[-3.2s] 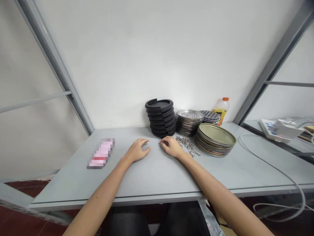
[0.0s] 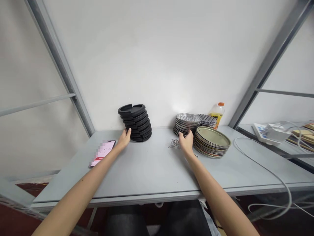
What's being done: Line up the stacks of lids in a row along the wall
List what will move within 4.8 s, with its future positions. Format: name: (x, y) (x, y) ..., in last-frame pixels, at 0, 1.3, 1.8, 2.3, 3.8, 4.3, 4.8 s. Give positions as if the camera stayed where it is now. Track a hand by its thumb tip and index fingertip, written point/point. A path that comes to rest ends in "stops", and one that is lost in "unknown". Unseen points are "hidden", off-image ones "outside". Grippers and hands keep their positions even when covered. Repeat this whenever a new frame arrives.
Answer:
stack of perforated silver lids: (187, 125) (187, 125) (187, 126) (183, 126) hidden (174, 126) (169, 127)
right hand: (181, 132)/(188, 129) (181, 134)/(189, 131) (182, 133)/(188, 130) (175, 135)/(182, 130) unknown

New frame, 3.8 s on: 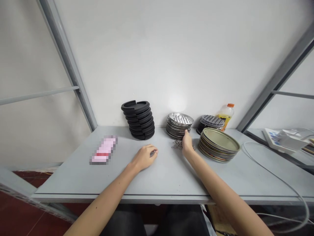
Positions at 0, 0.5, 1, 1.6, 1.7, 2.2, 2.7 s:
stack of perforated silver lids: hidden (179, 126) (174, 126) (170, 125) (168, 125) stops
left hand: (156, 151)/(159, 153) (156, 151)/(159, 152) (156, 151)/(159, 152) (156, 151)/(159, 152) (156, 150)/(159, 151) (136, 135)/(130, 130) (141, 138)/(132, 130)

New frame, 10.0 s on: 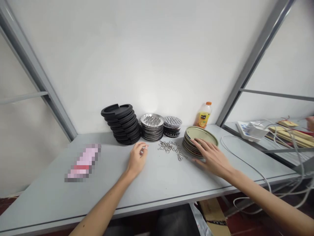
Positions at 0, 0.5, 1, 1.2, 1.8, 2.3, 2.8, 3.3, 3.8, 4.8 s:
stack of olive-gold lids: (199, 144) (199, 139) (194, 130) (193, 128) stops
pile of small metal clips: (171, 149) (171, 149) (171, 149) (171, 149) (170, 147) (183, 146) (190, 142) (192, 144) (194, 146) (194, 146)
olive-gold lid with blue rim: (202, 136) (201, 132) (195, 124) (193, 123) stops
left hand: (146, 147)/(149, 147) (143, 151)/(146, 149) (146, 152)/(148, 154) (148, 155)/(151, 157) (147, 149)/(150, 149) (141, 145)/(145, 148) (137, 144)/(141, 148) (141, 147)/(145, 151) (140, 148)/(143, 149) (147, 155)/(147, 147)
right hand: (194, 156)/(192, 139) (196, 147)/(191, 134) (190, 137)/(188, 125) (188, 135)/(187, 124) (168, 150)/(161, 145) (179, 155)/(172, 148) (177, 152)/(171, 142) (184, 145)/(182, 144) (169, 144)/(166, 142) (159, 150)/(158, 144)

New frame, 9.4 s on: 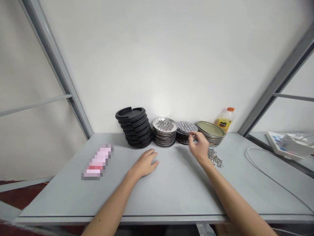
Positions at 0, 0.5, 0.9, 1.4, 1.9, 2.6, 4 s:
olive-gold lid with blue rim: (211, 128) (212, 129) (213, 126) (201, 147) (164, 151) (161, 162) (162, 161)
spiked metal disc: (187, 127) (187, 127) (187, 127) (187, 127) (187, 127) (187, 127) (193, 120)
left hand: (159, 162)/(158, 153) (158, 161)/(158, 153) (159, 161)/(158, 153) (158, 162)/(158, 153) (148, 150)/(155, 146) (155, 154)/(158, 152) (156, 156)/(158, 151)
right hand: (192, 136)/(189, 133) (206, 133)/(204, 132) (219, 128)/(216, 127) (201, 127)/(198, 131) (177, 147)/(175, 149) (181, 142)/(178, 140) (195, 136)/(199, 125)

